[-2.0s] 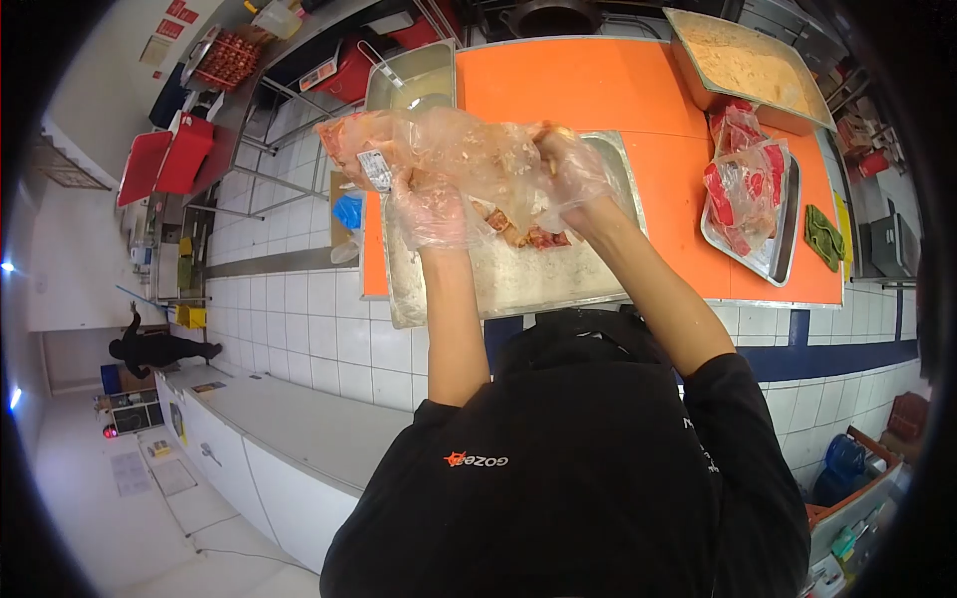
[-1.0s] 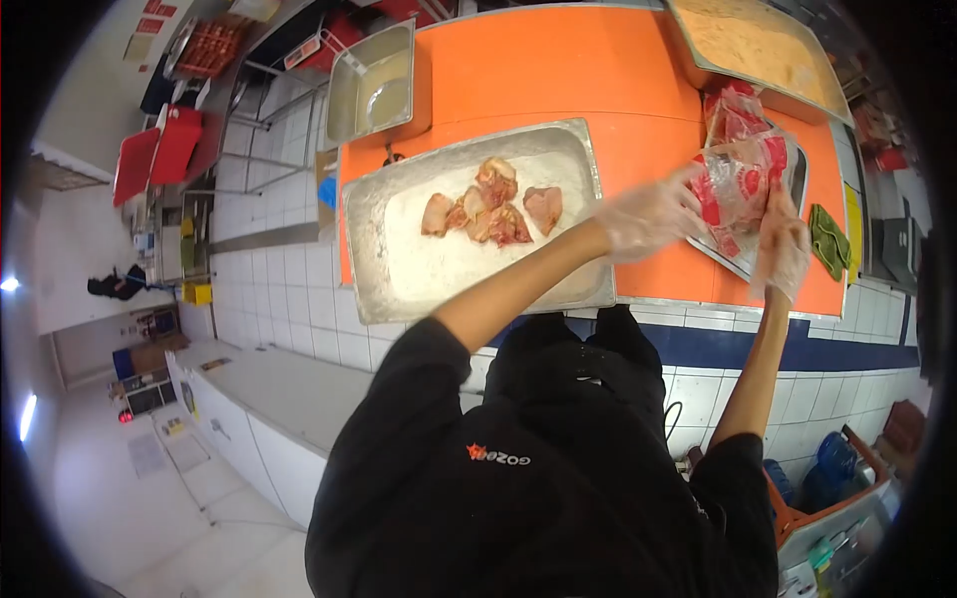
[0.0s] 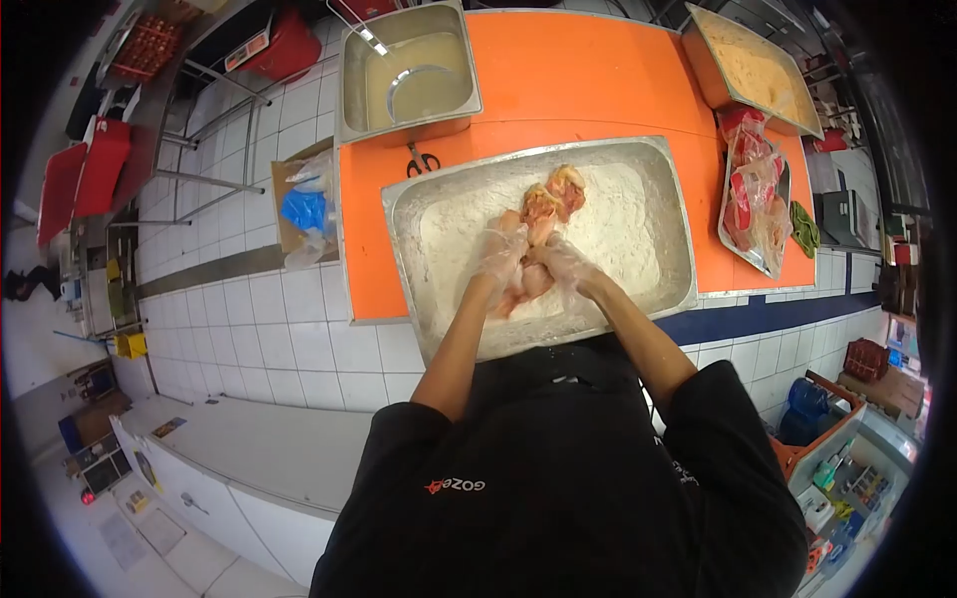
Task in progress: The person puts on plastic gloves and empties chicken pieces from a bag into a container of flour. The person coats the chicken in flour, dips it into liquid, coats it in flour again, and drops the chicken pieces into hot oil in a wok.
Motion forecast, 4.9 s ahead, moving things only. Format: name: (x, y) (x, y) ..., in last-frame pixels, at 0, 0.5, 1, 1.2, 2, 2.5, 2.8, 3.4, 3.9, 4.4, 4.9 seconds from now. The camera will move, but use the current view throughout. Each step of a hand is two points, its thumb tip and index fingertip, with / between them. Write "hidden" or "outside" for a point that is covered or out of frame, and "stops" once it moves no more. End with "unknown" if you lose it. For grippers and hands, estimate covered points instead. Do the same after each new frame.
large steel pan of flour: (538, 247) (538, 247) (538, 247) (538, 247) (538, 247) (538, 247) (538, 247) (538, 247) (538, 247) (535, 250) (495, 231)
chicken piece: (505, 299) (487, 293) hidden hidden hidden hidden hidden hidden hidden hidden hidden
chicken piece: (565, 188) (549, 184) (571, 252) (566, 289) (566, 289) (566, 289) (566, 289) hidden hidden hidden hidden
left hand: (528, 228)/(522, 237) (504, 197)/(500, 197) (494, 275)/(484, 263) (515, 274)/(511, 262) (507, 202)/(508, 206) (517, 237)/(484, 233) (508, 226)/(490, 217) (528, 245)/(514, 232) (473, 207)/(461, 202) (473, 257)/(446, 239) (399, 224)/(365, 221)
right hand: (530, 249)/(527, 254) (545, 178)/(544, 186) (572, 260)/(584, 253) (558, 263)/(557, 273) (538, 175)/(538, 182) (550, 236)/(557, 240) (538, 208)/(541, 207) (548, 224)/(532, 247) (557, 177)/(551, 184) (540, 245)/(557, 219) (491, 177)/(511, 160)

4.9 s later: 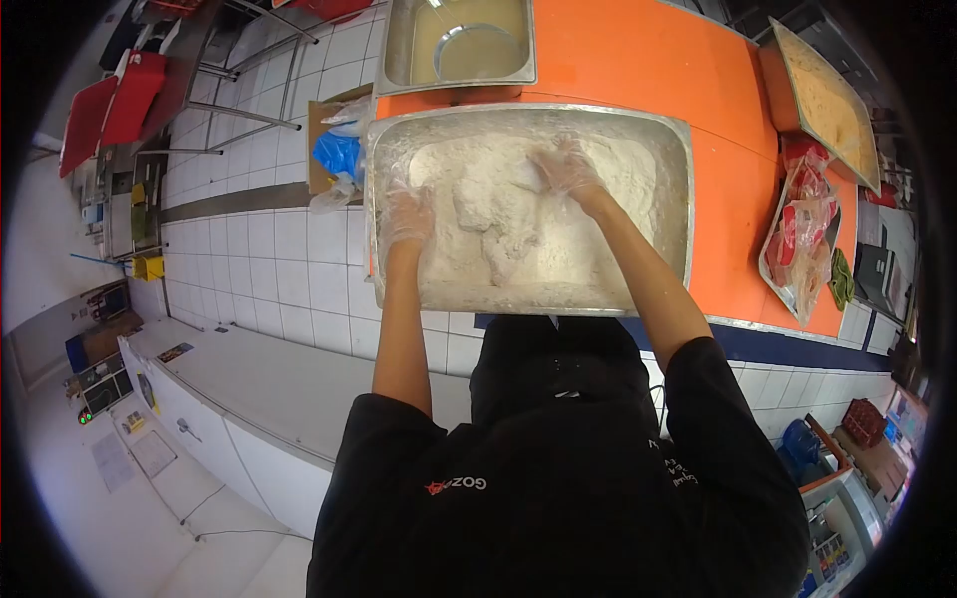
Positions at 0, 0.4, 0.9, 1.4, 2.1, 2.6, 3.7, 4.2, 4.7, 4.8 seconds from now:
large steel pan of flour: (529, 209) (510, 199) stops
flour-coated chicken piece: hidden hidden (514, 167) (498, 149) (508, 160) (516, 189) (446, 58) (461, 44) (521, 165) (532, 175)
left hand: (429, 186)/(394, 178) (455, 187)/(430, 174) (432, 206)/(416, 189) (437, 192)/(440, 171) (457, 182)/(456, 162) (493, 167)/(499, 156) (451, 188)/(432, 172) (450, 198)/(433, 191) (441, 190)/(437, 180) (455, 189)/(451, 178)
right hand: (533, 153)/(559, 138) (494, 176)/(518, 147) (510, 168)/(513, 149) (491, 154)/(510, 137) (496, 166)/(493, 152) (494, 200)/(509, 193) (459, 65)/(463, 61) (472, 31)/(472, 38) (543, 151)/(540, 156) (550, 167)/(553, 164)

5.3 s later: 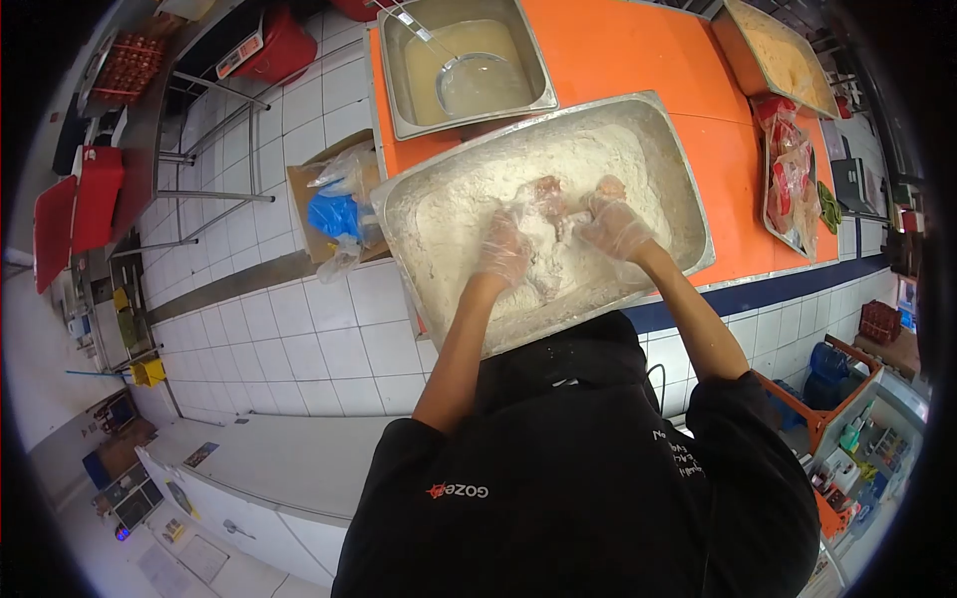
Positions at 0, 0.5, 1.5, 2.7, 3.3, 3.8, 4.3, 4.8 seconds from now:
flour-coated chicken piece: hidden (541, 235) (519, 100) (537, 99) (570, 185) stops
flour-coated chicken piece: hidden hidden hidden hidden (561, 237) (534, 253) (537, 250) (500, 199)
left hand: (531, 233)/(515, 200) (539, 245)/(523, 216) (566, 279)/(545, 233) (527, 273)/(512, 255) (568, 250)/(543, 219) (532, 250)/(514, 241) (537, 241)/(537, 224) (462, 237)/(470, 218)
right hand: (576, 225)/(586, 209) (592, 211)/(599, 200) (535, 102)/(548, 122) (558, 94)/(572, 118) (585, 241)/(583, 227) (596, 237)/(590, 216) (533, 238)/(530, 216) (513, 198)/(524, 183)

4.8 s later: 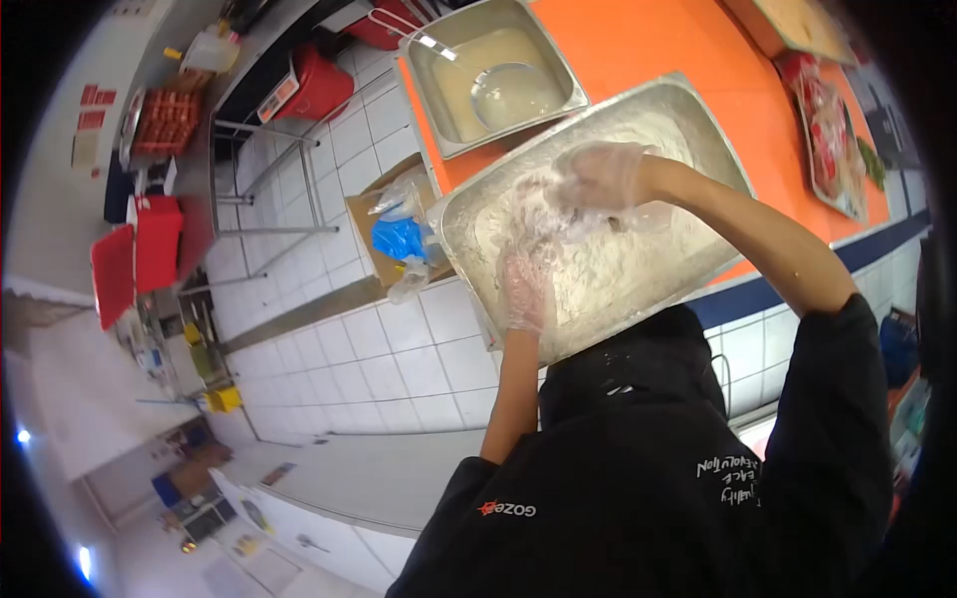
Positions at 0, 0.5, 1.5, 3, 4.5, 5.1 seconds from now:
flour-coated chicken piece: (547, 202) (499, 92) (621, 232) (606, 254) (606, 254) hidden
flour-coated chicken piece: hidden hidden (575, 209) (567, 164) (547, 220) (547, 220)
left hand: (519, 244)/(526, 225) (579, 287)/(551, 251) (578, 212)/(576, 209) (550, 249)/(522, 221) (539, 263)/(527, 239) (554, 226)/(529, 216)
right hand: (560, 199)/(570, 183) (523, 97)/(523, 92) (631, 218)/(644, 219) (569, 153)/(583, 137) (585, 218)/(579, 206) (601, 201)/(592, 176)

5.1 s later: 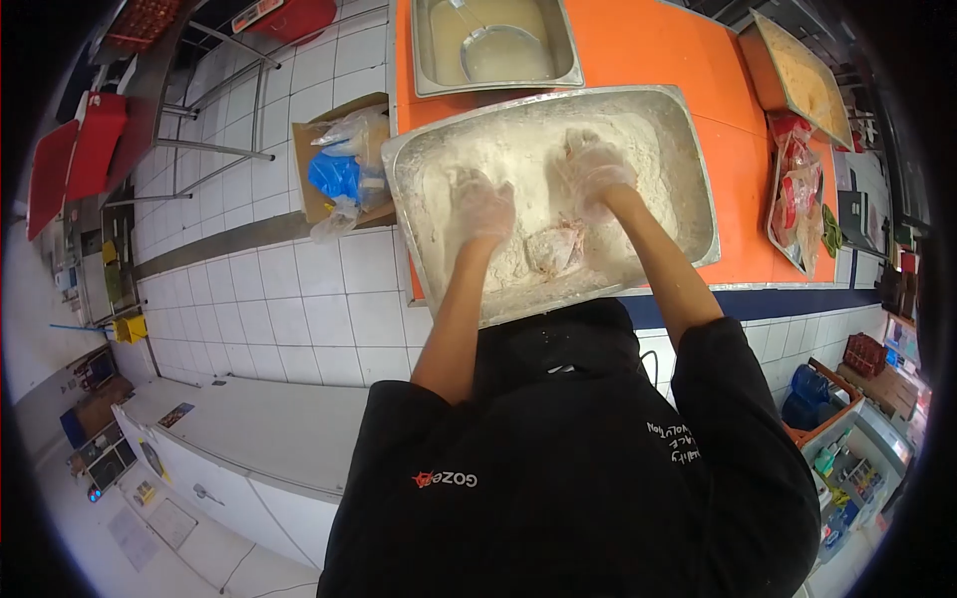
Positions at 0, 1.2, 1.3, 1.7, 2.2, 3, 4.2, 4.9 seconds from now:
left hand: (507, 192)/(482, 178) (522, 230)/(516, 224) (509, 198)/(504, 190) (539, 171)/(518, 157) (502, 163)/(483, 149) (558, 182)/(539, 171) (544, 195)/(541, 186) (503, 166)/(510, 152)
right hand: (562, 180)/(559, 155) (585, 192)/(566, 206) (602, 177)/(587, 183) (559, 180)/(558, 168) (579, 127)/(565, 131) (579, 183)/(568, 183) (575, 196)/(562, 194) (571, 137)/(551, 136)

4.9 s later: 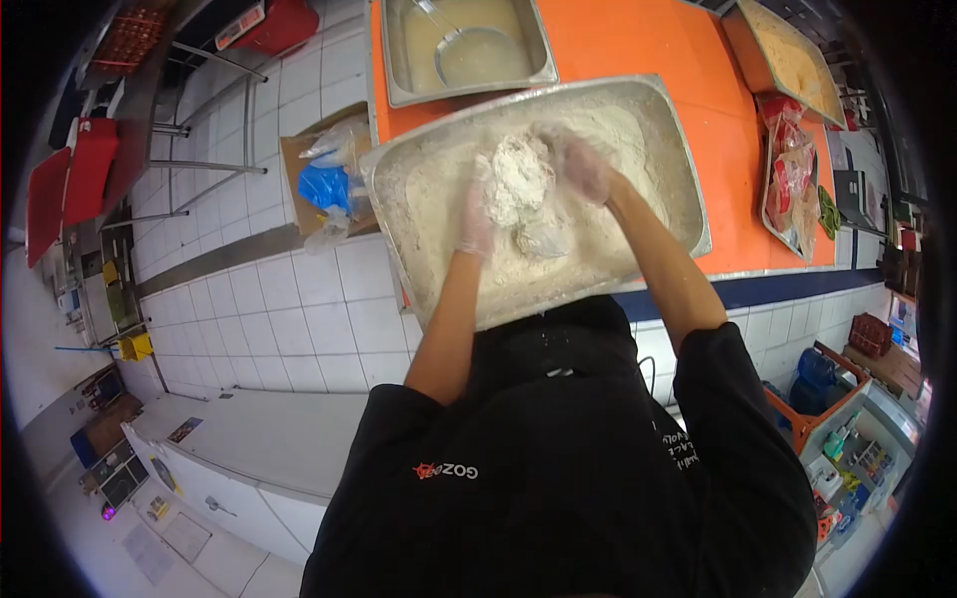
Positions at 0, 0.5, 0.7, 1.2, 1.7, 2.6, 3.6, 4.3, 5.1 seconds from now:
flour-coated chicken piece: hidden hidden hidden hidden hidden (549, 177) (536, 189) (533, 75) (466, 54)
left hand: (480, 170)/(488, 155) (526, 196)/(522, 182) (503, 170)/(510, 160) (522, 279)/(517, 278) (504, 178)/(478, 157) (475, 210)/(455, 183) (513, 187)/(511, 190) (527, 256)/(525, 221) (535, 235)/(525, 216)
right hand: (547, 136)/(529, 135) (541, 191)/(534, 188) (566, 185)/(548, 181) (545, 231)/(531, 230) (561, 168)/(557, 144) (550, 178)/(555, 159) (555, 183)/(549, 169) (573, 80)/(572, 64) (481, 66)/(483, 62)

